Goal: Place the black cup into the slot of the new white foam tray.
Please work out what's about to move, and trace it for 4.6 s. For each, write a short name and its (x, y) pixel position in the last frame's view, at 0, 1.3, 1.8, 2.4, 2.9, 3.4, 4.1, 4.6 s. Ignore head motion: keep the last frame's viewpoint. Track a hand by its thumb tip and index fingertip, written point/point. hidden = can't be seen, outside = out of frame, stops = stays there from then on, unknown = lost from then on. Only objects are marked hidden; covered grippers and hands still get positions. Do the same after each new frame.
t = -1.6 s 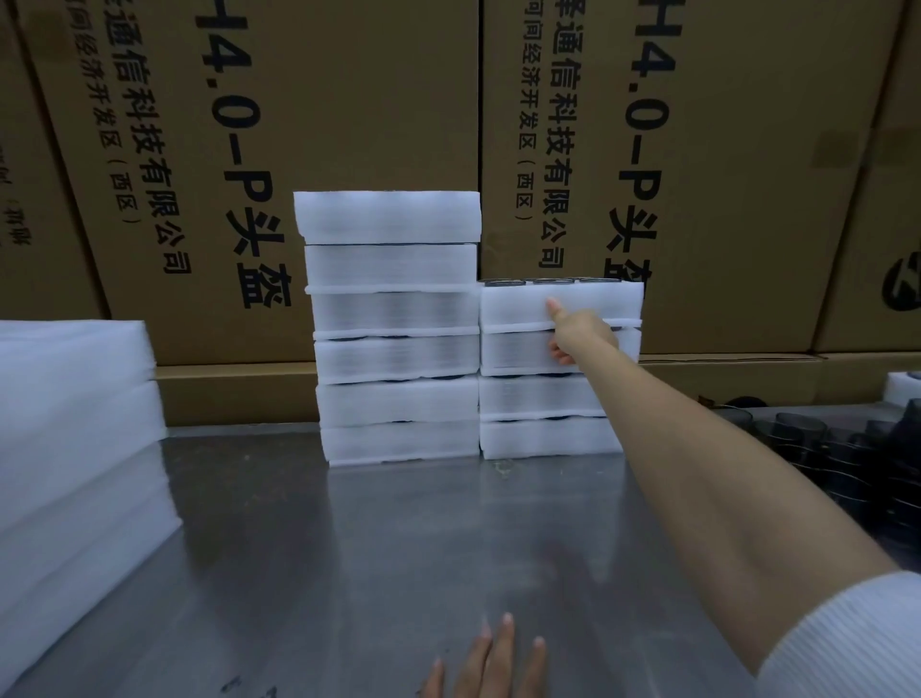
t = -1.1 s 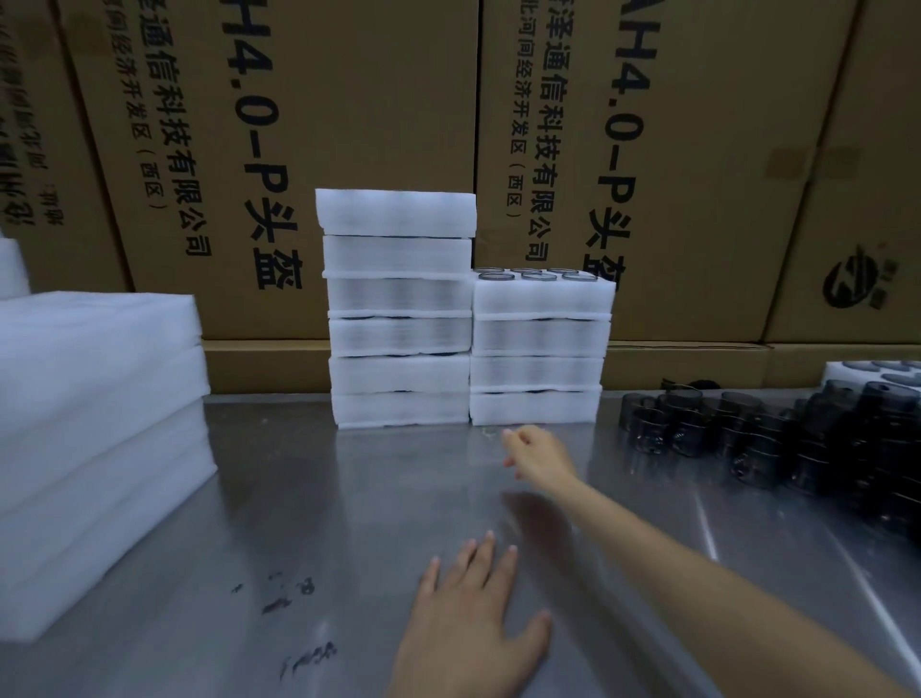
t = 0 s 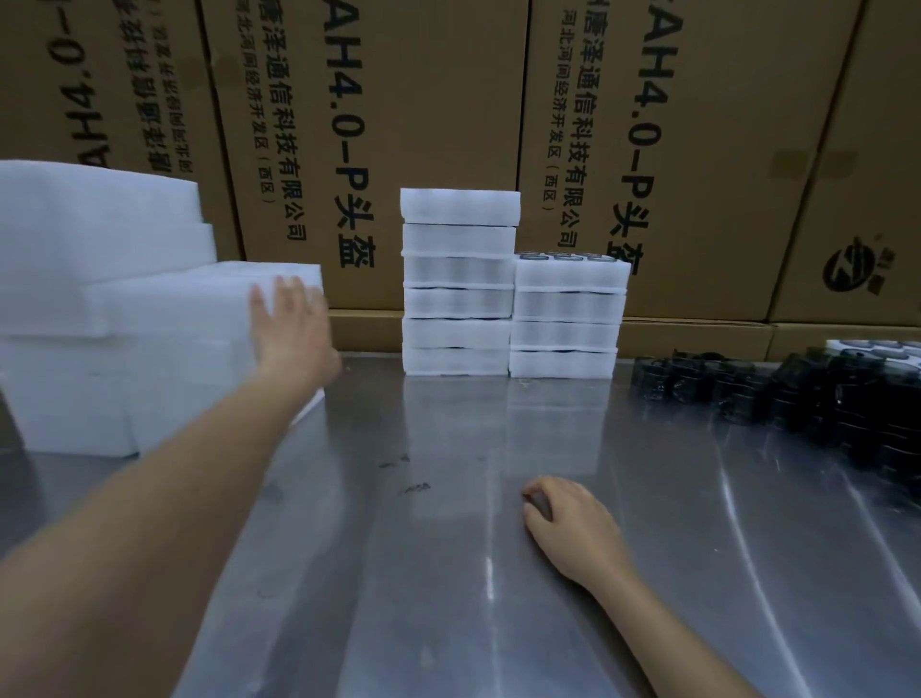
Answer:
white foam tray with six slots: (216, 292) (527, 473) (583, 534) (612, 548) (611, 551) (616, 550) (617, 538) (619, 538)
smoky black glass cup: hidden hidden hidden hidden hidden hidden (700, 432) (718, 409)
left hand: (326, 341)/(307, 279) (430, 437)/(438, 441) (450, 450)/(470, 484) (512, 470)/(517, 472) (516, 466)/(523, 470) (514, 466)/(524, 467) (513, 464)/(522, 471) (505, 465)/(515, 478)
right hand: (526, 496)/(522, 482) (653, 434)/(610, 446) (693, 458)/(689, 498) (712, 423)/(713, 410) (700, 413)/(703, 402) (705, 410)/(709, 399) (696, 440)/(702, 443) (716, 429)/(720, 427)

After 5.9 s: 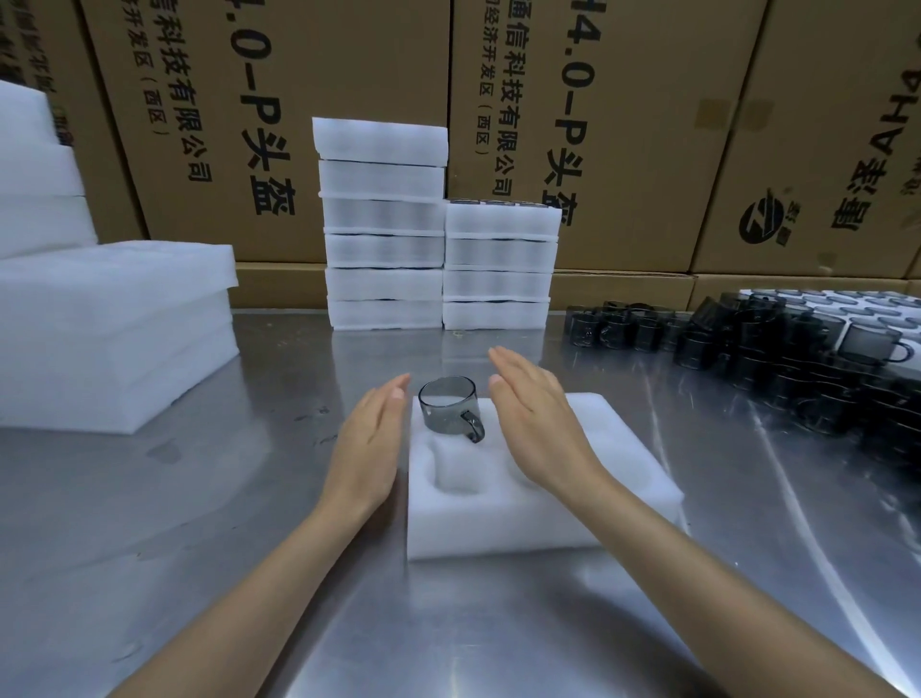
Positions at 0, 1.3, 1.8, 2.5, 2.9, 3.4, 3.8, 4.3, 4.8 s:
white foam tray with six slots: (532, 478) (540, 473) (542, 445) (545, 439) (546, 463) (546, 474) (546, 475) (541, 483) (554, 476)
smoky black glass cup: hidden hidden hidden (582, 333) (594, 365) (616, 396) (620, 393) (529, 384) (530, 409)
smoky black glass cup: hidden hidden hidden (614, 335) (629, 363) (656, 394) (657, 397) stops
left hand: (397, 385)/(412, 369) (451, 440)/(435, 378) (458, 441)/(453, 381) (461, 438)/(455, 384) (445, 428)/(440, 381) (445, 447)/(432, 392) (440, 438)/(436, 393) (434, 446)/(453, 408) (489, 442)/(510, 383)
right hand: (495, 373)/(484, 343) (616, 383)/(616, 376) (563, 352)/(574, 332) (575, 353)/(587, 344) (599, 388)/(611, 374) (650, 405)/(635, 409) (613, 405)/(610, 400) (524, 394)/(530, 388) (516, 422)/(501, 377)

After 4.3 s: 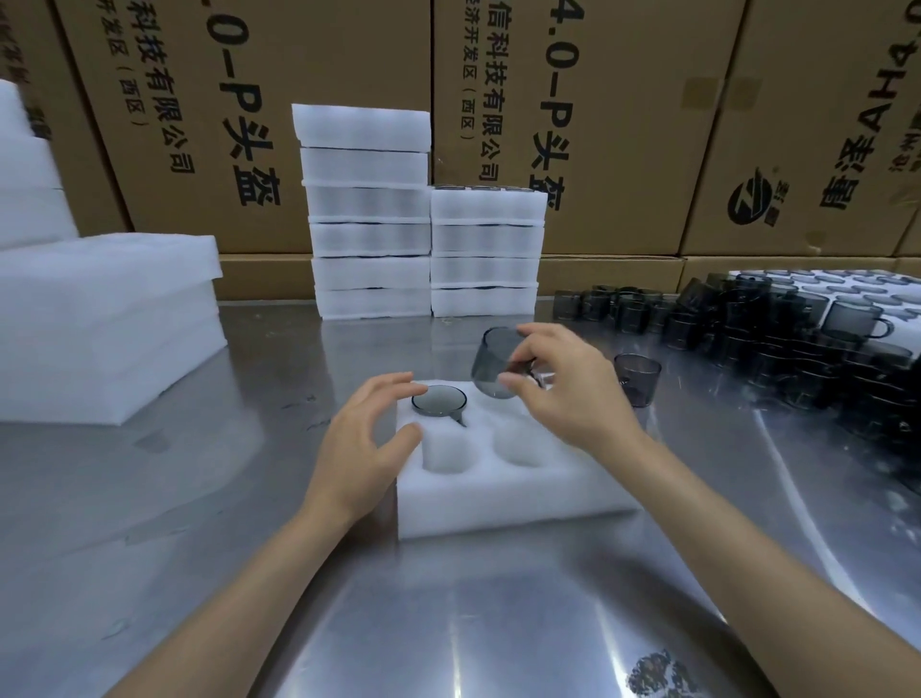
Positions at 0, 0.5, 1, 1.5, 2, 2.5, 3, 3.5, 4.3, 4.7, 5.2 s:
smoky black glass cup: (502, 363) (503, 388) (498, 394) stops
smoky black glass cup: (635, 381) (635, 381) (635, 381) (635, 381) (628, 380) (556, 357) (557, 377) (559, 380) (548, 390) stops
left hand: (415, 428)/(434, 391) (467, 422)/(487, 364) (493, 447)/(501, 391) (511, 514)/(518, 402) (495, 487)/(495, 400) (495, 483)/(493, 404) (492, 483)/(493, 405) (534, 421)/(528, 365) (580, 440)/(563, 386) (518, 472)/(510, 445) (380, 408)/(401, 414)
right hand: (504, 376)/(509, 369) (497, 404)/(482, 360) (511, 402)/(500, 370) (525, 390)/(516, 356) (604, 379)/(625, 376) (552, 359)/(572, 367) (546, 383)/(574, 386) (586, 340)/(559, 316) (559, 397)/(540, 370) (707, 381)/(698, 370) (746, 380)/(756, 375)

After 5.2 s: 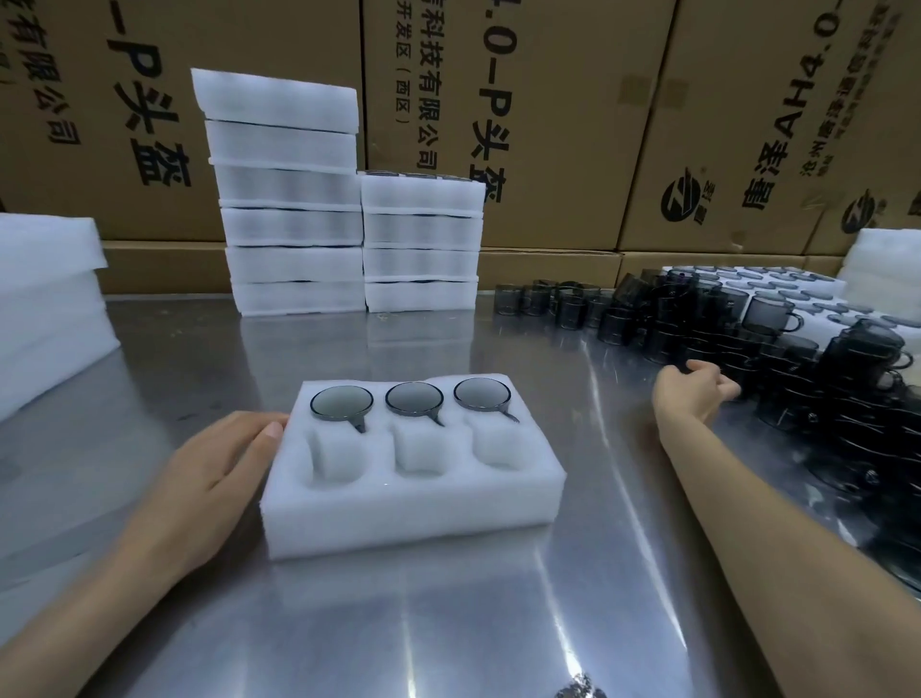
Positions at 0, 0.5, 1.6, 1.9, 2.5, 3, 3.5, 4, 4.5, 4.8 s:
smoky black glass cup: hidden (690, 376) (554, 400) (576, 407) (341, 404) (330, 437) (324, 457) (334, 459) stops
left hand: (280, 422)/(309, 426) (271, 422)/(309, 428) (274, 427)/(312, 436) (275, 427)/(309, 437) (276, 427)/(305, 441) (278, 434)/(300, 456) (277, 491)/(321, 472) (285, 480)/(324, 443) (271, 460)/(306, 424) (270, 464)/(288, 431)
right hand: (675, 376)/(684, 371) (669, 380)/(676, 360) (544, 414)/(559, 365) (549, 398)/(591, 387) (285, 401)/(302, 329) (252, 450)/(300, 391) (336, 477)/(331, 416) (356, 464)/(359, 411) (651, 387)/(662, 378) (662, 368)/(688, 351)

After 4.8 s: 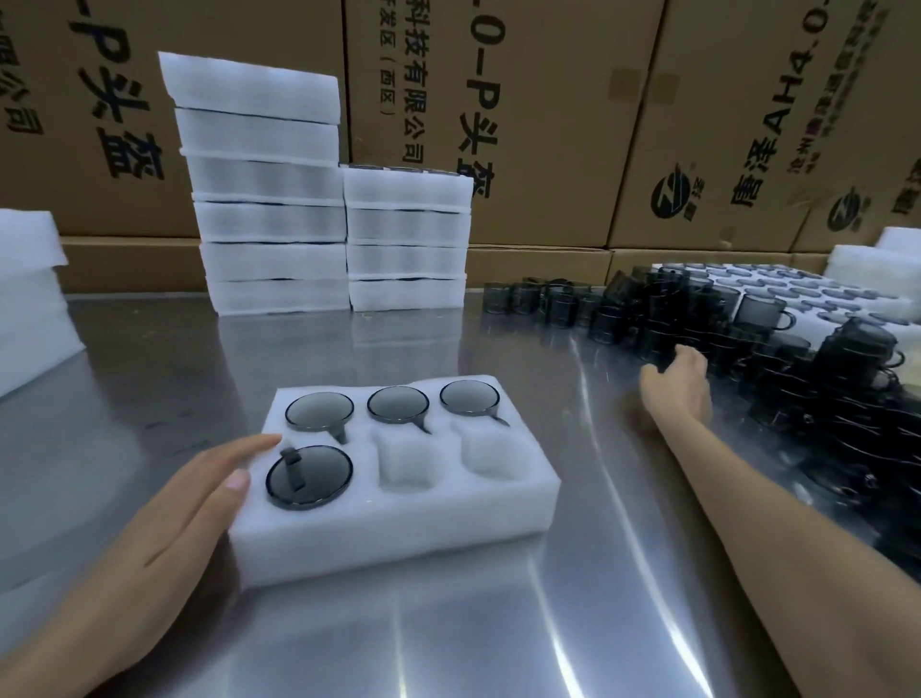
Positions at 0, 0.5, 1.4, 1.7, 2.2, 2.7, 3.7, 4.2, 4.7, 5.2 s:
smoky black glass cup: hidden (669, 361) (393, 425) (404, 444) (396, 461) (408, 463) stops
smoky black glass cup: hidden hidden hidden hidden hidden hidden (645, 459) (603, 451) (491, 426) (493, 445)
left hand: (242, 476)/(263, 439) (230, 471)/(274, 428) (244, 463)/(284, 441) (247, 463)/(286, 441) (380, 557)/(403, 468) (364, 558)/(396, 493) (355, 553)/(397, 500) (359, 547)/(395, 499) stops
right hand: (654, 368)/(681, 350) (650, 363)/(671, 355) (346, 444)/(384, 454) (361, 473)/(400, 479) (398, 468)/(385, 415) (538, 399)/(557, 344) (569, 459)/(553, 440) (574, 459)/(577, 410) (479, 443)/(471, 372) (490, 477)/(460, 412)

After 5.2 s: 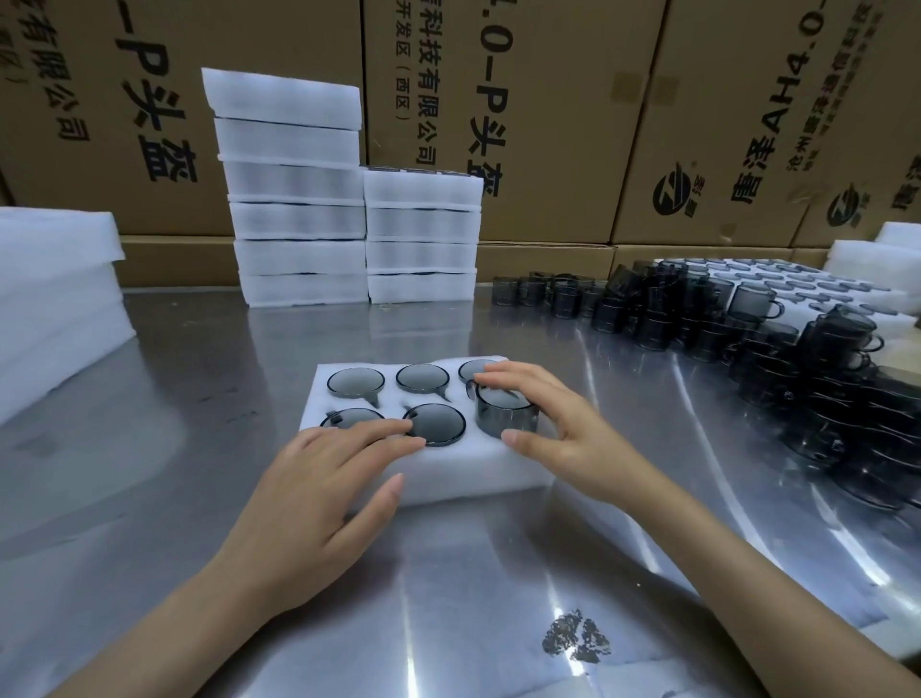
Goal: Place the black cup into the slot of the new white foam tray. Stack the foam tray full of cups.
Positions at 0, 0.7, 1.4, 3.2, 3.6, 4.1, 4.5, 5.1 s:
white foam tray with six slots: (429, 432) (429, 432) (428, 419) (415, 137) stops
left hand: (397, 475)/(422, 451) (497, 485)/(485, 443) (360, 416)/(369, 399) (409, 335)/(398, 336) (405, 306)/(405, 278) (434, 378)/(424, 377) (405, 364)/(409, 357) (114, 318)/(81, 237)
right hand: (503, 435)/(477, 380) (521, 432)/(486, 390) (520, 386)/(484, 415) (420, 125)/(432, 149) (433, 131)/(417, 172) (428, 282)/(409, 285) (412, 350)/(399, 366) (385, 431)/(376, 449)

